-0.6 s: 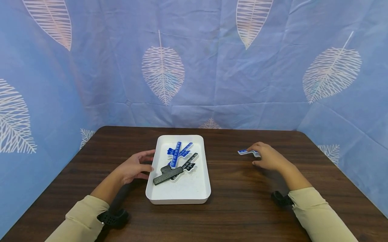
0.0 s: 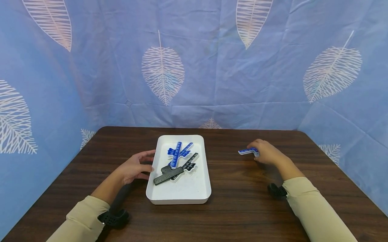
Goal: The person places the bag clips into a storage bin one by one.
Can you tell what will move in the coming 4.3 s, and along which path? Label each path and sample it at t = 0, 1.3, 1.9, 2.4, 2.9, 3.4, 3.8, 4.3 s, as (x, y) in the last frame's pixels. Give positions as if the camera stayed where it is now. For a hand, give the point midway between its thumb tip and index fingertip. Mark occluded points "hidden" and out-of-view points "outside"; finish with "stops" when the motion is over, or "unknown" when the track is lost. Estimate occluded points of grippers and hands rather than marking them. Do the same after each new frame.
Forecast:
blue and white bag clip: (252, 151) (250, 156) (248, 159) (245, 161) (242, 163) (238, 162) (235, 162) (230, 164)
right hand: (256, 153) (255, 159) (251, 162) (248, 164) (245, 165) (241, 164) (236, 165) (231, 167)

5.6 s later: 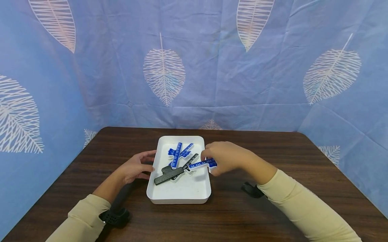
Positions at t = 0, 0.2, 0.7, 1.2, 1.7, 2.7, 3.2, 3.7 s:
blue and white bag clip: (208, 163) (204, 164) (193, 162) (184, 167) (180, 175) (182, 183) stops
right hand: (212, 167) (208, 168) (198, 166) (188, 170) (184, 178) (184, 185) (189, 179) unknown

